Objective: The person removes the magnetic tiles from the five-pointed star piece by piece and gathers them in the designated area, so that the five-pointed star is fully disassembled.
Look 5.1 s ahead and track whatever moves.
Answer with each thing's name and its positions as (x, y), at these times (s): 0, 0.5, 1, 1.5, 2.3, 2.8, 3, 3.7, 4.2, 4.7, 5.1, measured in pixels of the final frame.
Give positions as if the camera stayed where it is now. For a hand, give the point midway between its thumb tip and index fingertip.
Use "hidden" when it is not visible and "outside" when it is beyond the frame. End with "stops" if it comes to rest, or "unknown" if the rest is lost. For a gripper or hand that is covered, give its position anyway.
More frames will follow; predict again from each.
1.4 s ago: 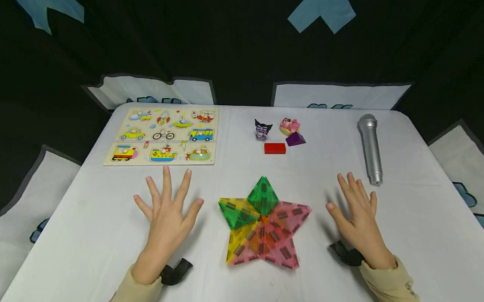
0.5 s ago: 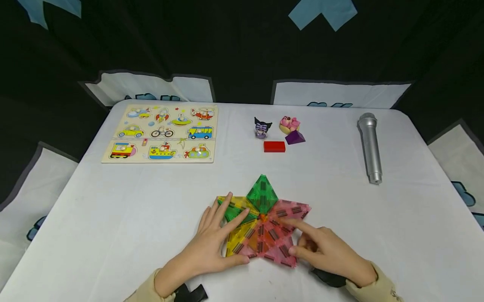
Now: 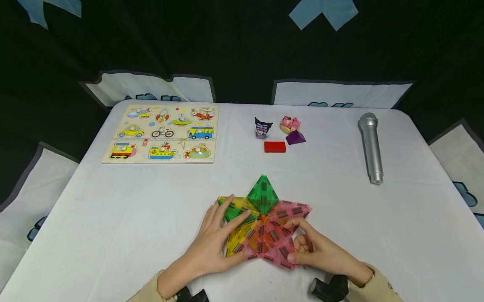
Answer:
pink triangular magnetic tile: (284, 242) (284, 241) (288, 237) (289, 233) (347, 182) (346, 175) stops
pink triangular magnetic tile: (272, 253) (272, 253) (272, 253) (272, 253) (272, 253) (272, 253) (272, 253) (276, 251) (312, 169) stops
right hand: (280, 240) (281, 243) (284, 239) (287, 236) (346, 183) (338, 186) (298, 217) (270, 252) (307, 176) (294, 188) (262, 233)

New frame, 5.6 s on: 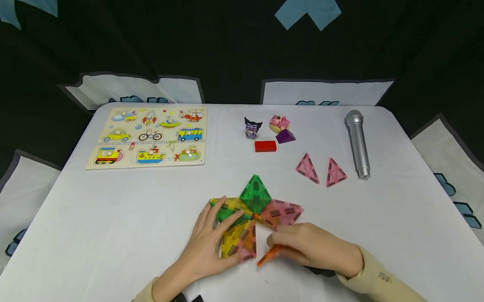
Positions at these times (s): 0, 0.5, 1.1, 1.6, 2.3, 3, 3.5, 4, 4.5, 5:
orange triangular magnetic tile: (268, 255) (279, 169) (275, 171) stops
pink triangular magnetic tile: (248, 246) (248, 246) (248, 246) (248, 246) (246, 251) (352, 205) stops
yellow triangular magnetic tile: (232, 238) (232, 238) (232, 238) (232, 238) (232, 238) (232, 238) (232, 238) (235, 245) (233, 246) (233, 250)
right hand: (266, 243) (277, 164) (275, 177) (247, 238) (246, 242) (358, 195) (266, 227) (234, 234) (229, 239) (227, 248)

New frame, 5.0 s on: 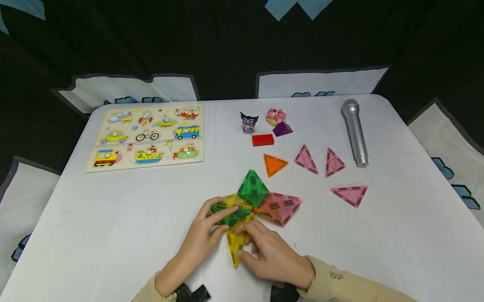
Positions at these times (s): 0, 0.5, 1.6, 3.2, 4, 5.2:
yellow triangular magnetic tile: (236, 244) (251, 218) (309, 190) stops
yellow triangular magnetic tile: (247, 231) (247, 231) (245, 233) (370, 201) (377, 212) (377, 212)
green triangular magnetic tile: (228, 215) (228, 215) (228, 215) (231, 218) (231, 220) (224, 181)
left hand: (227, 216) (227, 216) (226, 218) (226, 219) (226, 221) (219, 189)
right hand: (230, 242) (253, 221) (241, 237) (346, 200) (242, 212) (241, 215)

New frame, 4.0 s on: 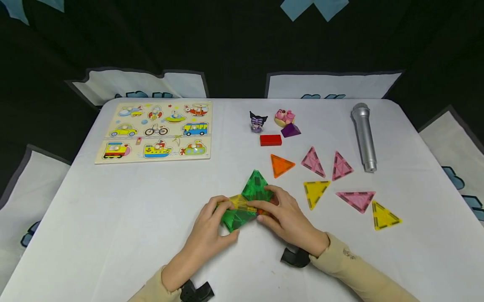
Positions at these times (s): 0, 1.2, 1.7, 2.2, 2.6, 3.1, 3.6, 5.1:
green triangular magnetic tile: (237, 218) (231, 179) stops
yellow triangular magnetic tile: (239, 202) (239, 202) (238, 212) (231, 211) (224, 211) (238, 216) (233, 224) (202, 202)
purple triangular magnetic tile: hidden (241, 222) (241, 222) (234, 221) (228, 222) (243, 228) (245, 230) (249, 227)
left hand: (231, 219) (225, 187) (231, 211) (222, 210) (216, 209) (230, 214) (228, 220) (242, 226)

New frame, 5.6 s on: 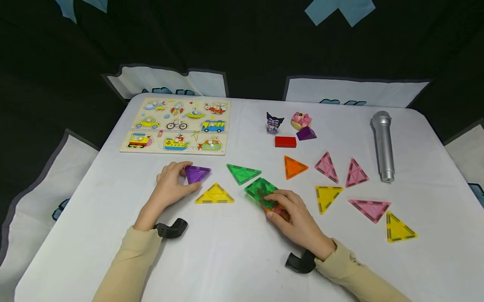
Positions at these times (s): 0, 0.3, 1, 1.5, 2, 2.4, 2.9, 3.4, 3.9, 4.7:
green triangular magnetic tile: (256, 190) (255, 194) (258, 202) (253, 204) (177, 213) stops
green triangular magnetic tile: (268, 189) (268, 192) (270, 198) (270, 202) (271, 202) (272, 203) (274, 211) (274, 212) (274, 205) (269, 201)
pink triangular magnetic tile: (281, 214) (282, 217) (285, 225) (284, 224) (284, 223) (284, 224) (285, 230) stops
left hand: (193, 174) (199, 172) (251, 203) (242, 206) (169, 217) (196, 203) (265, 206) (267, 208) (266, 203) (261, 197)
right hand: (260, 207) (261, 211) (263, 218) (264, 217) (265, 218) (266, 219) (265, 223) (268, 221) (267, 225) (267, 228)

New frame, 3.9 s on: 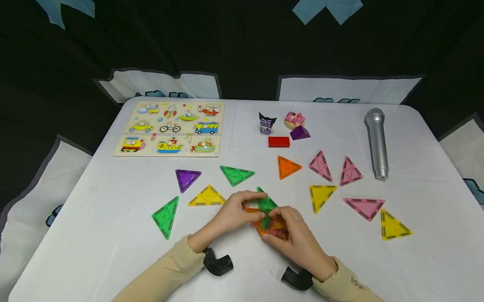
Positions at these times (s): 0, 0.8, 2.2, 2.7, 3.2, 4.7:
green triangular magnetic tile: (266, 206) (261, 202) (263, 191) stops
orange triangular magnetic tile: (257, 220) (259, 222) (241, 236) (217, 220) stops
pink triangular magnetic tile: hidden hidden (280, 224) (276, 225) (270, 229) hidden
pink triangular magnetic tile: (279, 232) (280, 231) (282, 232) (277, 232) (272, 240) hidden
left hand: (259, 204) (254, 198) (238, 234) (239, 222) (253, 235) unknown
right hand: (260, 226) (259, 229) (260, 226) (257, 228) (257, 237) unknown

